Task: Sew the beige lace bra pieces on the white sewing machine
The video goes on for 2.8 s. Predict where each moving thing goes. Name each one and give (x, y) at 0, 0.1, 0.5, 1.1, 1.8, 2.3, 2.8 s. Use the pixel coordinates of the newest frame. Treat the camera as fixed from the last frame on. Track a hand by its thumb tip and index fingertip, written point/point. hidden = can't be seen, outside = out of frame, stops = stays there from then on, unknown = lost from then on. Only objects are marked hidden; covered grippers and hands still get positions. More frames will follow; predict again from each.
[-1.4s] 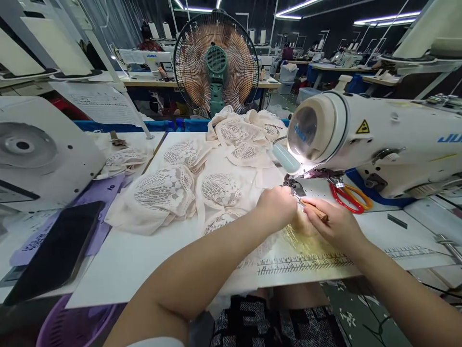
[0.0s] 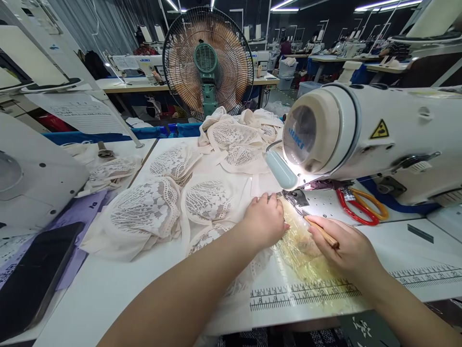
beige lace bra: (215, 227) (215, 227) (215, 226) (215, 224) (223, 223) (247, 268) (294, 344)
wooden-handled awl: (320, 230) (320, 230) (318, 232) (317, 232) (384, 215) (421, 228) (421, 228)
left hand: (289, 224)/(280, 201) (289, 224)/(279, 201) (289, 223)/(279, 201) (290, 225)/(279, 201) (288, 213)/(272, 209) outside/(257, 300) (281, 309)/(266, 263)
right hand: (314, 229)/(306, 221) (314, 229)/(306, 221) (312, 229)/(302, 221) (313, 231)/(305, 223) (385, 215)/(371, 206) outside outside

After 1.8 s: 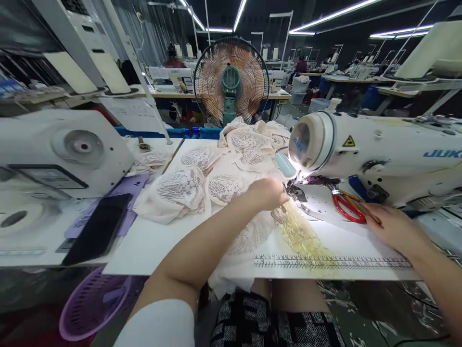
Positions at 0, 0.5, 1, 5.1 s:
beige lace bra: (235, 207) (256, 246) (292, 303) (302, 249)
left hand: (289, 199)/(276, 198) (269, 309)/(260, 259) (277, 266)/(268, 235) (316, 226)/(302, 224)
right hand: (369, 213)/(360, 206) outside/(280, 315) outside (364, 263)/(312, 243)

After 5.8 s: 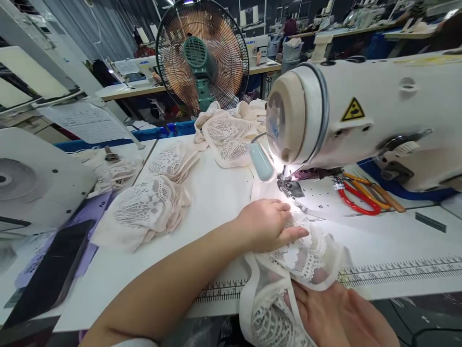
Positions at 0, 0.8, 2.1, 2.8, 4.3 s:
beige lace bra: (283, 270) (270, 263) (257, 261) (258, 247) (257, 236)
right hand: (349, 277)/(308, 264) (311, 254)/(272, 230) (314, 240)/(299, 236) (311, 241)/(294, 231) (310, 237)/(297, 229)

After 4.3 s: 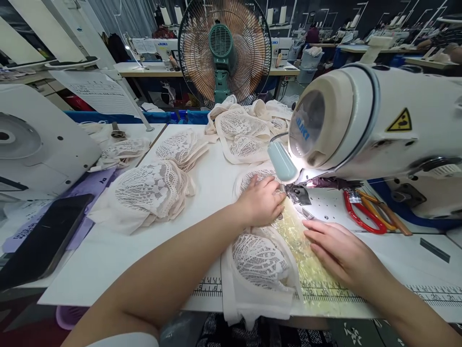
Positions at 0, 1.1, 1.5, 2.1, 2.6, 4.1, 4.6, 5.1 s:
beige lace bra: (258, 236) (263, 234) (262, 243) (259, 223) (265, 231) (263, 220) (274, 210) (262, 194)
left hand: (284, 206)/(284, 196) (281, 213)/(281, 211) (299, 264)/(280, 254) (268, 203)/(266, 209) (260, 234)/(280, 212) (278, 200)/(275, 199) (283, 248)/(268, 207) (263, 227)/(260, 186)
right hand: (315, 245)/(301, 236) (299, 276)/(294, 269) (303, 263)/(307, 271) (292, 252)/(283, 236) (293, 239)/(284, 226) (302, 225)/(292, 217) (309, 241)/(294, 235) (301, 229)/(289, 211)

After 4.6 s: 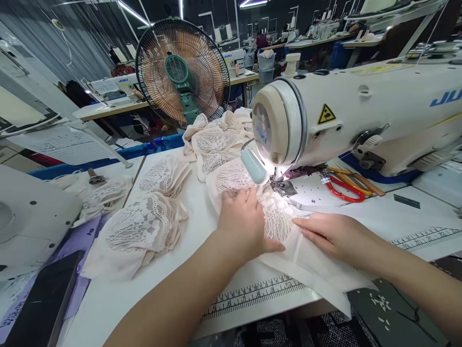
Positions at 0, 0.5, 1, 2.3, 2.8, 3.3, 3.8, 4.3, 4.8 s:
beige lace bra: (266, 210) (252, 198) (251, 189) (246, 179) (244, 176) (239, 169) (236, 166) stops
left hand: (282, 244)/(260, 209) (261, 230)/(248, 191) (252, 213)/(244, 179) (299, 230)/(291, 218) (301, 258)/(295, 237) (288, 240)/(281, 229) (289, 236)/(279, 222) (290, 239)/(278, 222) (285, 228)/(280, 208)
right hand: (304, 229)/(290, 228) (295, 220)/(281, 207) (292, 218)/(281, 201) (318, 241)/(313, 244) (325, 254)/(314, 256) (310, 238)/(295, 234) (301, 231)/(287, 220) (301, 229)/(287, 215) (295, 225)/(285, 207)

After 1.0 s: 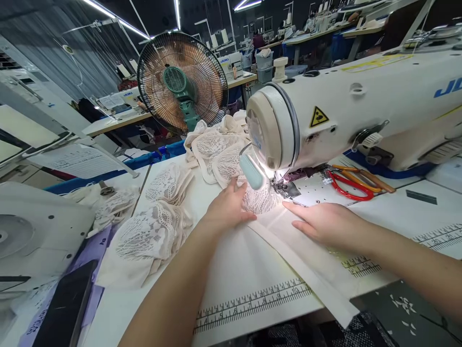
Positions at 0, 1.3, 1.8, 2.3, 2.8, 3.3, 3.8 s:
beige lace bra: (253, 193) (247, 183) (245, 180) (240, 173) (236, 171) stops
left hand: (256, 217)/(246, 183) (303, 233)/(296, 221) (308, 262)/(301, 240) (293, 244)/(286, 232) (294, 240)/(284, 225) (295, 243)/(283, 225) (289, 231)/(283, 210)
right hand: (297, 220)/(285, 203) (324, 245)/(319, 247) (332, 258)/(321, 259) (315, 241)/(301, 236) (307, 234)/(292, 222) (306, 231)/(292, 217) (301, 227)/(289, 209)

